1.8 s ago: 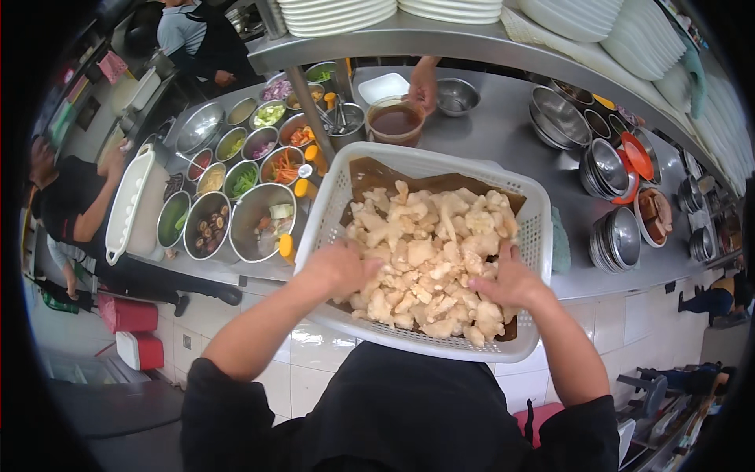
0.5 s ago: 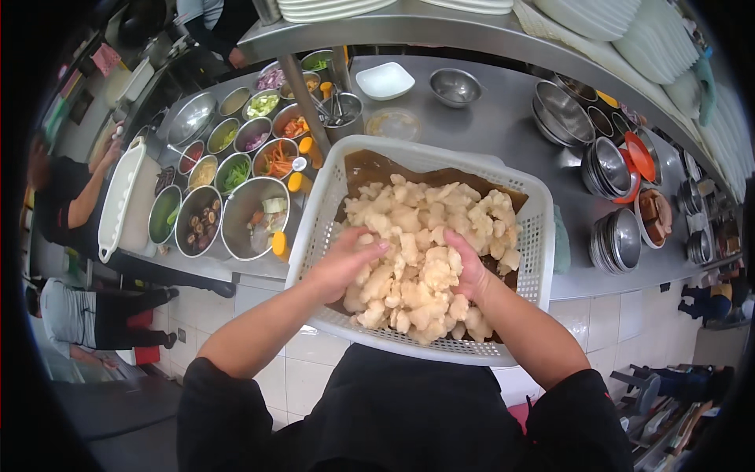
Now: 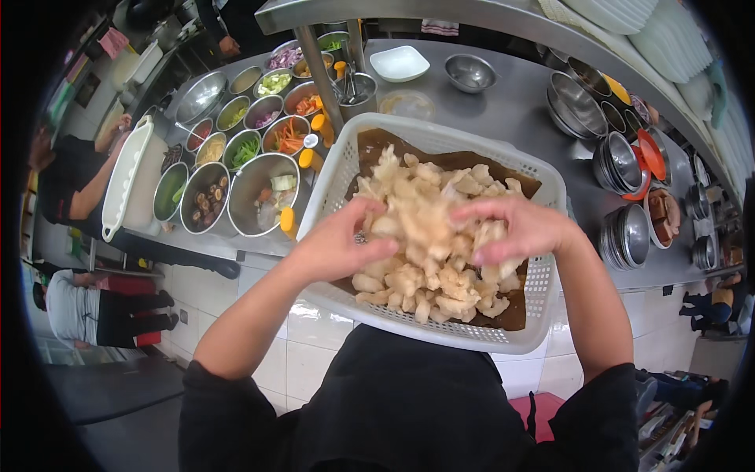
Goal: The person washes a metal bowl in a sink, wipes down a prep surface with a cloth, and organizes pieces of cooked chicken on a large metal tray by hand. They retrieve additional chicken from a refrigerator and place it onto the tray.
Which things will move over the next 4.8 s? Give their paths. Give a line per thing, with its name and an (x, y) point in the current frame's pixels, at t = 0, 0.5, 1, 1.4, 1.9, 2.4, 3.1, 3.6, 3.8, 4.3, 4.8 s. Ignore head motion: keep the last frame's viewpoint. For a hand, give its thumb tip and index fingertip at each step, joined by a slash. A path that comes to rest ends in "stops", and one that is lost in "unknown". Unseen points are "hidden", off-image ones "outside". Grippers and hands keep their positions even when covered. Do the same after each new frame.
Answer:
pile of battered fried chicken pieces: (432, 240) (435, 239) (435, 241) (436, 240) (430, 260) hidden hidden hidden hidden hidden hidden
small steel bowl: (470, 73) (470, 73) (470, 73) (470, 73) (470, 73) (470, 73) (470, 73) (470, 73) (470, 73) (511, 110) (546, 149)
left hand: (395, 252)/(376, 210) (384, 261)/(386, 222) (323, 228)/(312, 191) (309, 276)/(323, 239) (325, 305)/(330, 261) unknown
right hand: (475, 265)/(449, 209) (484, 318)/(481, 281) (534, 286)/(546, 270) (515, 331)/(527, 310) (549, 320)/(554, 282) unknown

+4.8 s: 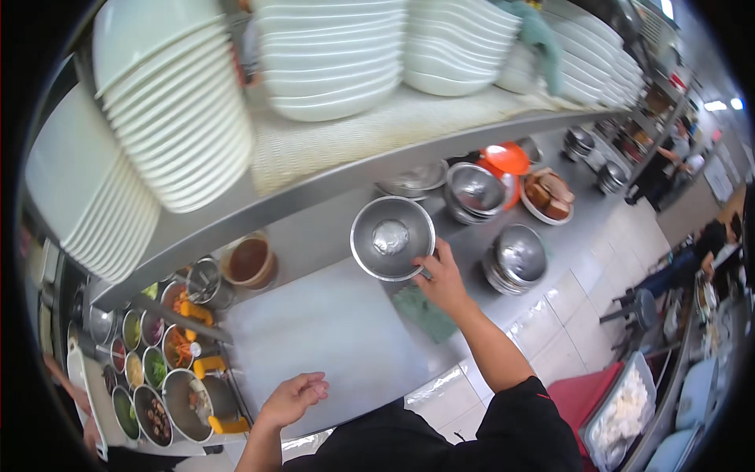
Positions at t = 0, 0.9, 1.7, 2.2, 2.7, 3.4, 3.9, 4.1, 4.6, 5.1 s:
small steel bowl: (392, 238) (488, 269) (522, 251) stops
round plastic tub of brown sauce: (250, 262) (250, 262) (250, 262) (251, 265) (246, 262) (271, 262) (262, 267) (263, 265) (274, 261) (303, 251)
clear round plastic lid: hidden hidden hidden hidden (279, 268) (333, 229) (258, 259) (260, 259) (272, 257) (302, 245)
left hand: (319, 387)/(319, 377) (453, 313)/(455, 287) (245, 303)/(248, 304) (241, 275)/(243, 279) (221, 257)/(225, 260) (253, 271)/(256, 272) (242, 263)/(245, 262) (241, 263)/(243, 261) (248, 259)/(256, 262) (277, 255)/(286, 243)
right hand: (413, 276)/(414, 262) (511, 297)/(512, 294) (448, 277)/(452, 252) (288, 259)/(292, 258) (295, 252)/(301, 247) (348, 213)/(347, 208) (286, 272)/(277, 262) (281, 283)/(270, 262) (290, 240)/(289, 244) (323, 245)/(319, 235)

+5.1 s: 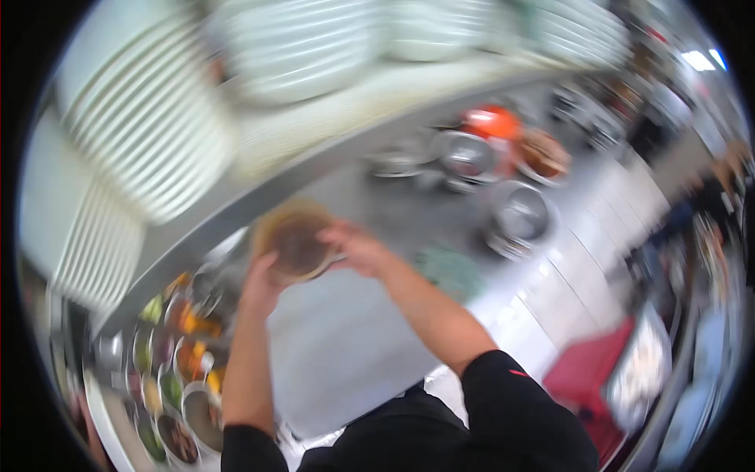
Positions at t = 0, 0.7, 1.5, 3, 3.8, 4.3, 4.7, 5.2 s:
round plastic tub of brown sauce: (296, 244) (551, 411) outside hidden hidden hidden hidden hidden
clear round plastic lid: (294, 238) (564, 418) outside hidden hidden hidden hidden hidden
left hand: (270, 253)/(278, 240) (537, 387)/(543, 375) (580, 461)/(582, 461) unknown

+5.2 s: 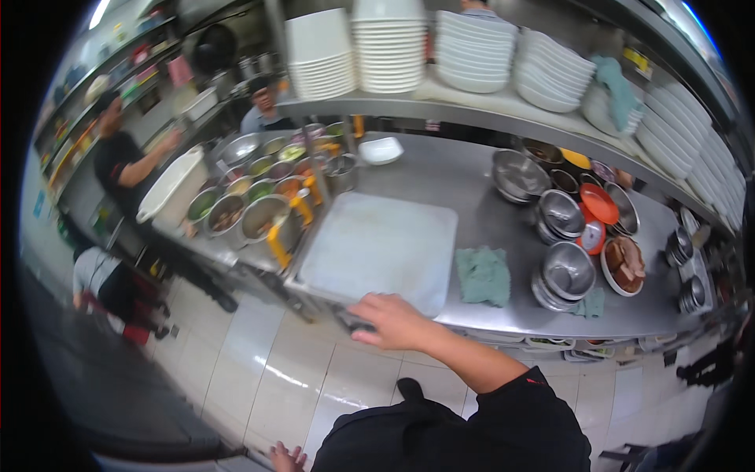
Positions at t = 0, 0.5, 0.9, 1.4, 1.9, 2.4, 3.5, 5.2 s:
large metal tray: hidden outside outside outside outside outside (396, 287) (395, 276)
whole golden roast chicken: hidden hidden hidden hidden hidden hidden (343, 212) (338, 230)
cooked half chicken with pale meat: hidden hidden hidden hidden hidden hidden (348, 292) (376, 279)
left hand: (274, 442)/(271, 444) (350, 307)/(345, 298) (395, 280)/(399, 277) (423, 258)/(427, 246) (500, 35)/(522, 52) unknown
right hand: (356, 337)/(352, 309) (455, 271)/(471, 252) (466, 244)/(481, 229) outside unknown

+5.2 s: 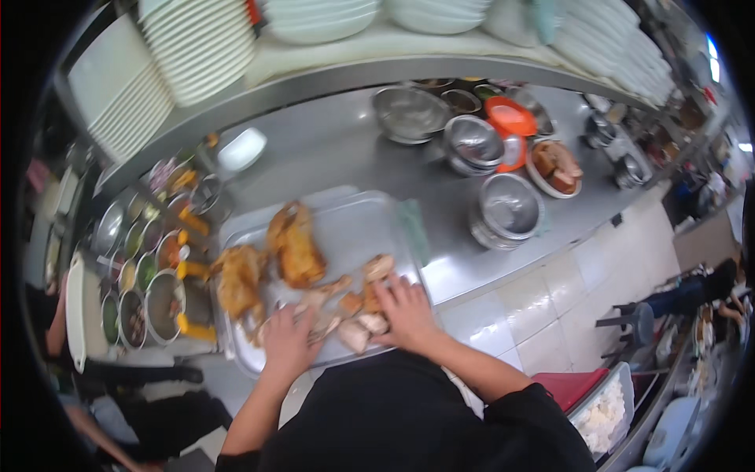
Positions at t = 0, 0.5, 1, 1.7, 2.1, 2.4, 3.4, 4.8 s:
whole golden roast chicken: (239, 283) (239, 283) (239, 283) (241, 277) (241, 281) (244, 307) (235, 307) (235, 307)
whole browned roast chicken: (296, 248) (296, 248) (296, 248) (286, 270) (282, 321) (284, 316) (285, 313) (283, 346)
cooked half chicken with pale meat: (309, 314) (328, 309) (334, 316) (331, 331) stops
chunks of cooked meat: (363, 309) (369, 305) (381, 292) stops
left hand: (314, 344)/(309, 310) (340, 330)/(316, 296) (329, 324)/(297, 290) (250, 292)/(223, 266) (253, 298)/(222, 268) (259, 328)/(223, 292) (316, 345)/(270, 308) (315, 432)/(248, 390)
right hand: (373, 340)/(376, 283) (380, 329)/(382, 276) (387, 313)/(390, 260) (285, 280)/(292, 237) (308, 329)/(287, 288) (312, 325)/(289, 283) (278, 298)/(279, 268) (258, 363)/(265, 370)

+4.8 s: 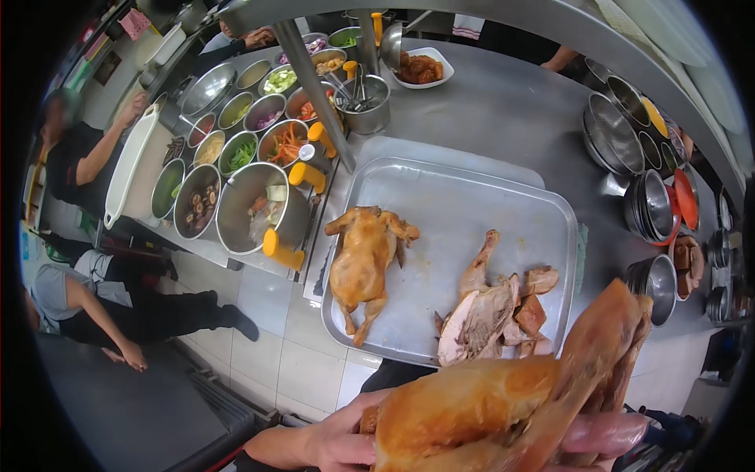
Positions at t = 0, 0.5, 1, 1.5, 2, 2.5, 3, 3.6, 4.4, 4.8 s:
whole golden roast chicken: (363, 260) (363, 260) (363, 260) (369, 242) (345, 239) (295, 325) (274, 395) (339, 268) (395, 265) (395, 265)
whole browned roast chicken: (495, 407) (434, 319) (418, 297) (427, 295) stops
left hand: (416, 464)/(390, 431) (423, 395)/(403, 339) (370, 301)/(349, 258) (370, 236)/(342, 175) (332, 233)/(343, 194) (242, 274)/(354, 212) (205, 321)/(334, 252) (322, 242)/(322, 207) (430, 107)/(428, 109) (413, 77)/(423, 81)
right hand: (496, 457)/outside (449, 344)/(468, 293) (433, 294)/(449, 250) (426, 311)/(440, 272) (430, 309)/(444, 272) (438, 341)/(451, 306) (464, 330)/(475, 301) (555, 288)/(566, 271) (556, 299)/(560, 288) (565, 361)/(570, 354)

